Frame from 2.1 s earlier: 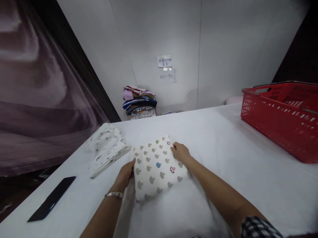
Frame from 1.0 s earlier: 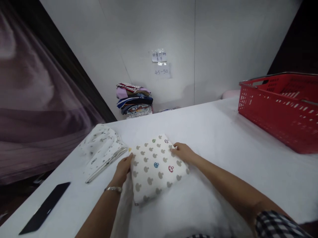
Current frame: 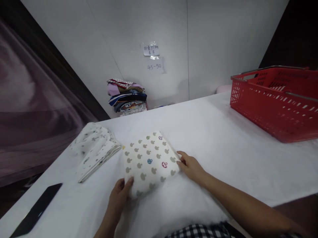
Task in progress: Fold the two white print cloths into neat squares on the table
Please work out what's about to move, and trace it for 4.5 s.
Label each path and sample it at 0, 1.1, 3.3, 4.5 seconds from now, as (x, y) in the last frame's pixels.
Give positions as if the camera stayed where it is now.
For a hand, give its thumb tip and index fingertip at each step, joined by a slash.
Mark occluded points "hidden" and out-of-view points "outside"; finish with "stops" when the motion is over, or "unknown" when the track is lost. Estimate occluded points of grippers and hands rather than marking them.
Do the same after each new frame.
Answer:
left hand: (134, 177)/(131, 183) (144, 170)/(138, 161) (127, 162)/(134, 162) (141, 164)/(142, 159)
right hand: (179, 163)/(176, 153) (154, 164)/(157, 149) unknown

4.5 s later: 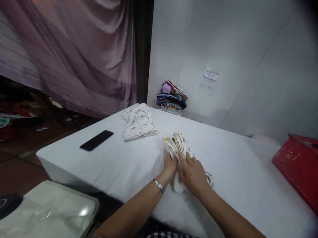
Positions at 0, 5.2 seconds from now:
white cloth with small scattered print: (139, 123) (175, 161)
left hand: (178, 155)/(179, 152) (178, 166)/(173, 171)

